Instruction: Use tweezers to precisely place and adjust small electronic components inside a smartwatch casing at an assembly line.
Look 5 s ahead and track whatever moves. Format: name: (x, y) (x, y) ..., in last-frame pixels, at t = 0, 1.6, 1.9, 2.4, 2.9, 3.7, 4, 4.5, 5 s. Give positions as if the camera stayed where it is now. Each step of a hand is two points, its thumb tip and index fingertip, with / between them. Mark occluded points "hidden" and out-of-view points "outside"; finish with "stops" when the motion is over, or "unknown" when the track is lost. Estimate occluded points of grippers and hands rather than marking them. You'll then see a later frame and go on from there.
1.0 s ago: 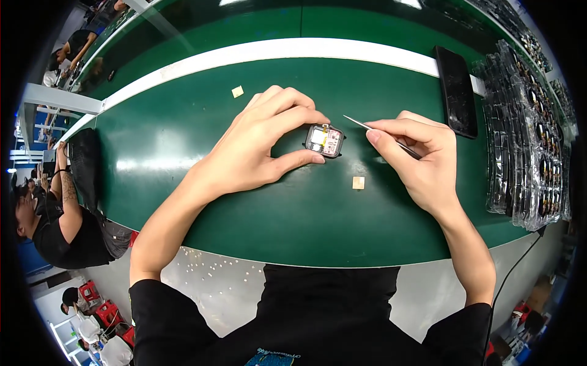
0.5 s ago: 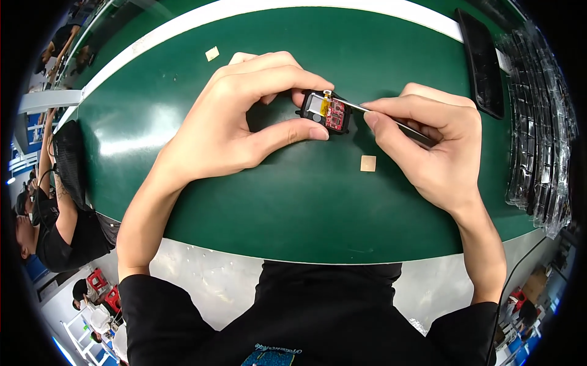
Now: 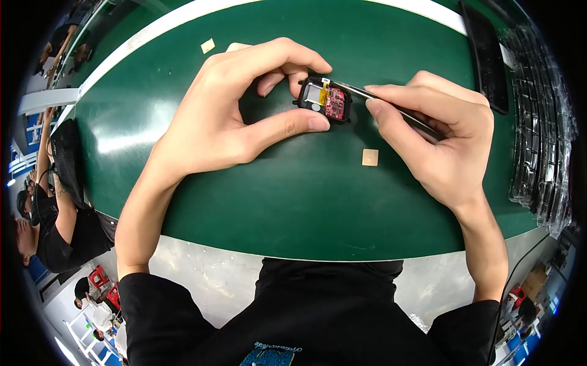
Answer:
black smartwatch casing with red circuit board: (325, 100) (323, 106) (324, 104) (334, 113) hidden hidden hidden hidden hidden
metal tweezers: (389, 108) (389, 116) (403, 83) (372, 106) hidden hidden (407, 82) (381, 73) (401, 54)
black smartwatch casing with red circuit board: (94, 42) (94, 42) (94, 42) (94, 42) (94, 42) (94, 42) (94, 42) (125, 19) (367, 86)
left hand: (303, 128)/(324, 76) (301, 128)/(327, 90) (304, 133)/(329, 84) (313, 140)/(350, 61) (286, 141)/(321, 67) (298, 131)/(318, 86) (210, 11)/outside (135, 19)/(132, 9) (336, 112)/(344, 67)
right hand: (378, 107)/(370, 89) (371, 117)/(363, 100) (392, 88)/(384, 73) (344, 137)/(348, 91) unknown

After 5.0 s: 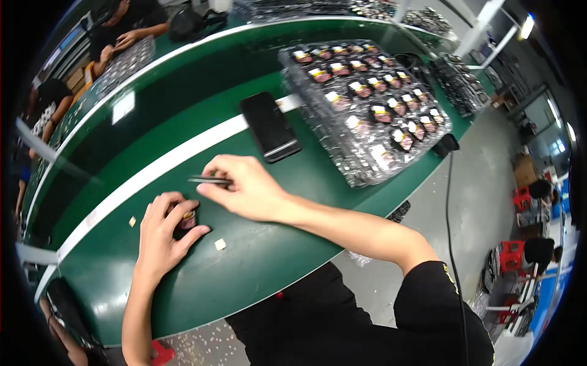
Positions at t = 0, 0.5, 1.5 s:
metal tweezers: (213, 181) (214, 205) (220, 209)
right hand: (203, 188)/(209, 178) (211, 209)/(204, 202) (218, 212)/(203, 205)

